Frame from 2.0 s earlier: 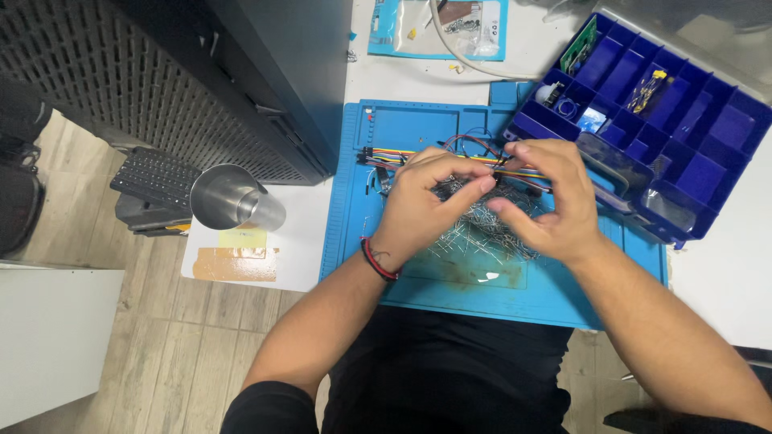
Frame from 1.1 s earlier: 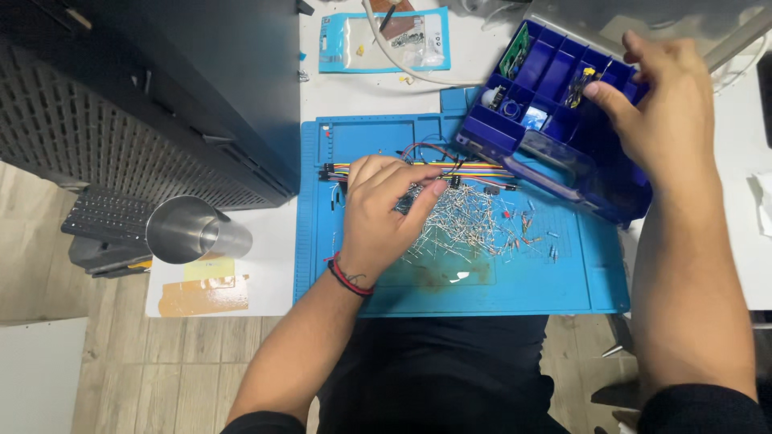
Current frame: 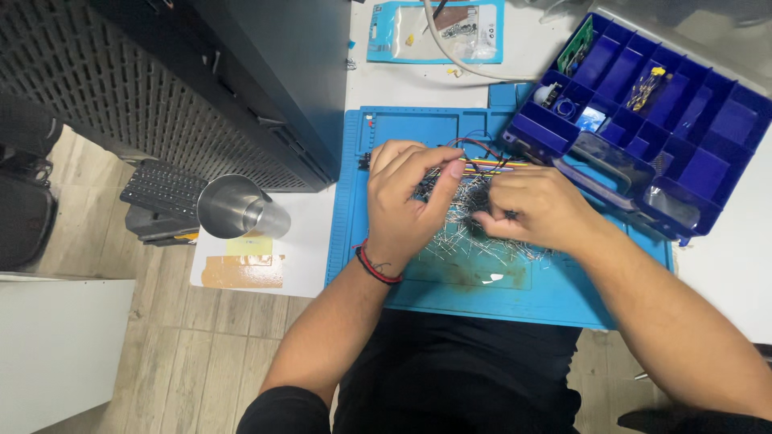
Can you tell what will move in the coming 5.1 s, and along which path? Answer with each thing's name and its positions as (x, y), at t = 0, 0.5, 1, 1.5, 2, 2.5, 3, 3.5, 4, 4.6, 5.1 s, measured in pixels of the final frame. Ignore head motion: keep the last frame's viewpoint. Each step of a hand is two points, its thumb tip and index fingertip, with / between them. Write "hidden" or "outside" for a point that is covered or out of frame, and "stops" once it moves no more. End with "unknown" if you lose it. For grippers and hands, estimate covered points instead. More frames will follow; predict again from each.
small electronic component with wire leads: hidden hidden (453, 211) (455, 212) (456, 216) (457, 217) (483, 207) (677, 71) hidden hidden hidden
left hand: (459, 164)/(458, 153) (414, 207)/(413, 180) (448, 218)/(440, 212) (450, 218)/(447, 212) (451, 221)/(459, 212) (449, 222)/(459, 214) (452, 221)/(458, 216) (455, 220)/(455, 217) (450, 220)/(450, 211) (404, 223)/(376, 196) (403, 224)/(370, 198)
right hand: (472, 215)/(504, 223) (454, 216)/(446, 211) (455, 210)/(462, 207) (460, 212)/(462, 209) (459, 213)/(460, 211) (459, 217)/(461, 215) (487, 206)/(486, 203) (696, 66)/(694, 64) (690, 59)/outside (455, 245)/(482, 227) (457, 223)/(496, 227)

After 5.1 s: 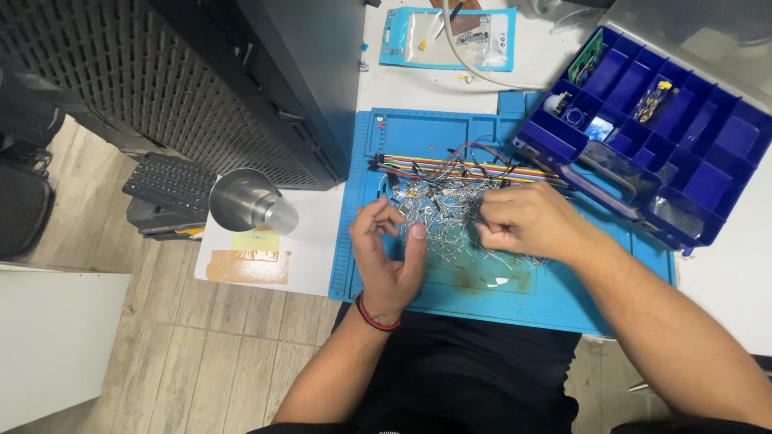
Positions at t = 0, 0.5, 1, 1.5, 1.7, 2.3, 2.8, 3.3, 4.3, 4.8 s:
small electronic component with wire leads: hidden hidden hidden hidden hidden hidden hidden hidden (463, 216) (462, 232)
left hand: (416, 225)/(385, 198) (395, 343)/(403, 286) (402, 347)/(409, 288) (413, 347)/(414, 290) (415, 347)/(416, 290) (419, 344)/(421, 287) (423, 338)/(424, 285) (441, 319)/(429, 276) (458, 224)/(454, 201) (457, 226)/(462, 224)
right hand: (468, 226)/(506, 232) (476, 204)/(489, 202) (484, 185)/(484, 181) (482, 179)/(478, 176) (485, 177)/(477, 167) (489, 175)/(481, 161) (487, 189)/(487, 183) (487, 184)/(478, 178) (466, 218)/(464, 208) (457, 242)/(469, 225)

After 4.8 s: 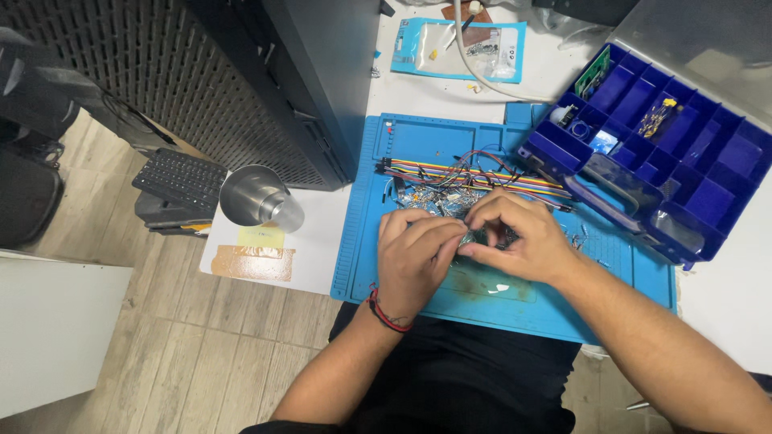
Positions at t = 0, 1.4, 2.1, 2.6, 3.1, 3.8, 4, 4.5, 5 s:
right hand: (460, 246)/(472, 230) (471, 228)/(469, 227) (472, 224)/(471, 223) (469, 226)/(467, 225) (474, 225)/(471, 229) (471, 224)/(466, 225) (473, 223)/(470, 226) (473, 228)/(469, 229) (472, 236)/(475, 229)

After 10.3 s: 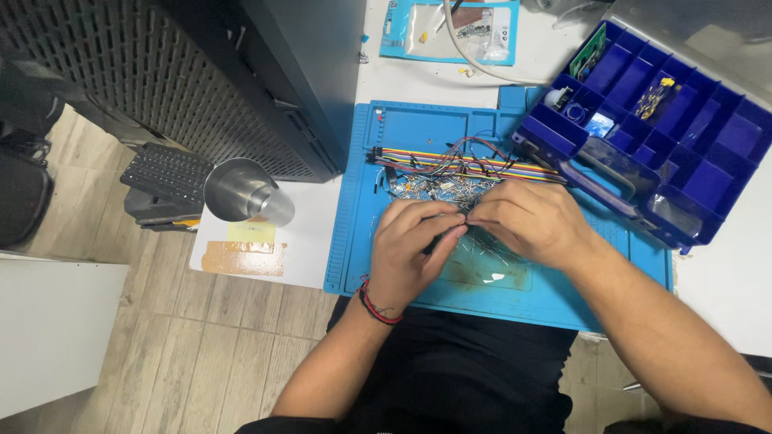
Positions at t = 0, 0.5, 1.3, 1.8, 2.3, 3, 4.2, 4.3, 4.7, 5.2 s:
small electronic component with wire leads: (467, 221) (467, 220) (674, 98) hidden hidden hidden hidden hidden hidden hidden
left hand: (463, 226)/(465, 218) (459, 226)/(459, 220) (463, 227)/(461, 223) (465, 230)/(463, 230) (465, 231)/(464, 234) (462, 237)/(461, 243) (445, 269)/(428, 254) (427, 318)/(412, 288) (425, 402)/(400, 315) (420, 393)/(399, 314)
right hand: (472, 215)/(473, 214) (473, 216)/(471, 215) (690, 93)/(711, 89) (728, 93)/(754, 53) (651, 117)/(657, 81) (633, 113)/(640, 79) (492, 194)/(490, 187) (493, 195)/(490, 188) (484, 208)/(478, 192) (483, 206)/(480, 193)

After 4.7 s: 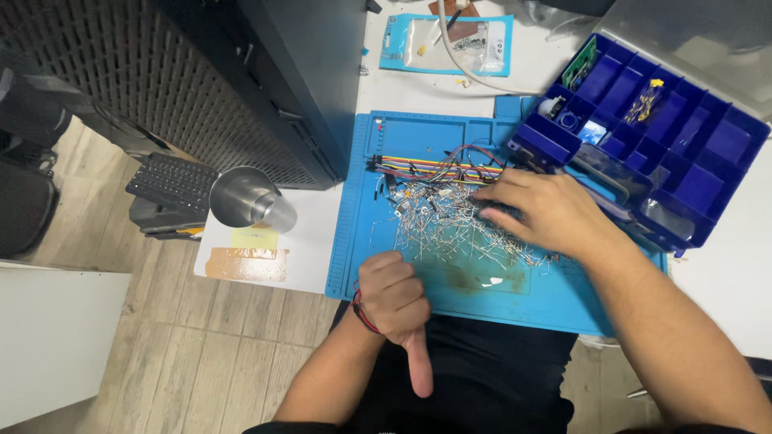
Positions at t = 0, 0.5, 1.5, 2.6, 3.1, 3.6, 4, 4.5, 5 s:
small electronic component with wire leads: hidden hidden hidden hidden hidden hidden (458, 214) (461, 231) (455, 223)
left hand: (424, 403)/(400, 317) (419, 394)/(400, 317) (397, 424)/(379, 355) (426, 368)/(403, 305) (322, 313)/(413, 230) (403, 289)/(429, 227) (454, 227)/(435, 187) (457, 234)/(452, 228) (447, 225)/(449, 224)
right hand: (482, 214)/(476, 198) (481, 212)/(478, 199) (493, 203)/(482, 193) (488, 207)/(484, 200) (477, 210)/(484, 200) (467, 209)/(473, 203) (463, 216)/(468, 214) (462, 229)/(463, 228) (664, 264)/(593, 236)

